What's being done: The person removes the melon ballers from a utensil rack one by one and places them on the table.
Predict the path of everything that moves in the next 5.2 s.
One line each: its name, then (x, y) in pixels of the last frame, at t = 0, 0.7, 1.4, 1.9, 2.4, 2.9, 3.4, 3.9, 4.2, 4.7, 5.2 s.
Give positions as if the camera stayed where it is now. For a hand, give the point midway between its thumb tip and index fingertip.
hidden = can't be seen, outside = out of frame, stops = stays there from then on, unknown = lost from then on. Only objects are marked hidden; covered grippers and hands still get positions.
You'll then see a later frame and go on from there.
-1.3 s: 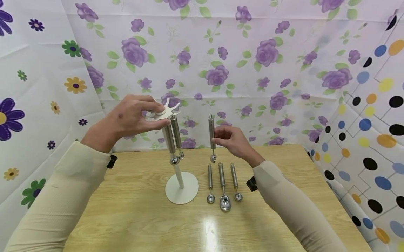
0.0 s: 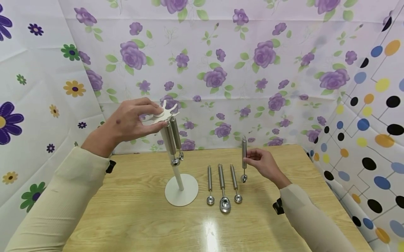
steel melon baller: (244, 160) (248, 174) (246, 181) (246, 182) stops
right hand: (240, 157) (244, 170) (244, 175) (243, 176) (242, 177) (241, 177) (244, 170) (239, 155) (230, 147) (209, 136) (192, 132)

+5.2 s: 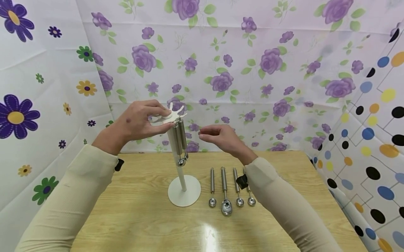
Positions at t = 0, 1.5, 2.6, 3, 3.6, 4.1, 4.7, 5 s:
steel melon baller with small oval scoop: (184, 139) (197, 136) (242, 152) (252, 162) (259, 175) (262, 183) (259, 186) (259, 187)
right hand: (198, 134) (193, 135) (237, 150) (247, 159) (254, 170) (257, 177) (254, 180) (254, 180)

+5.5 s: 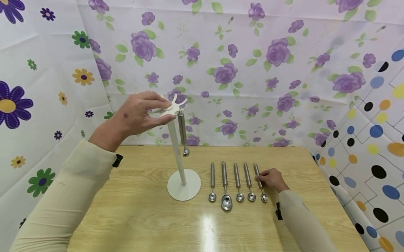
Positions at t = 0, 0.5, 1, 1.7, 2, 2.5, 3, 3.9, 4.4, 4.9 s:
steel melon baller with small oval scoop: (260, 183) (259, 182) (265, 189) stops
steel melon baller: (183, 132) (183, 132) (183, 132) (183, 132) (183, 132) (184, 135) (184, 135) (211, 134) (234, 138) (248, 143)
right hand: (254, 176) (255, 171) (248, 152) (216, 134) (204, 129) (182, 131) (179, 132) (206, 131) (227, 135) (242, 139)

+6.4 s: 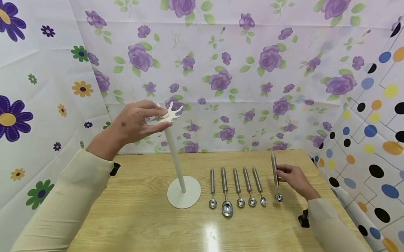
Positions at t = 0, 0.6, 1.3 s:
steel melon baller: (276, 177) (273, 184) (271, 187)
right hand: (270, 167) (267, 174) (265, 177)

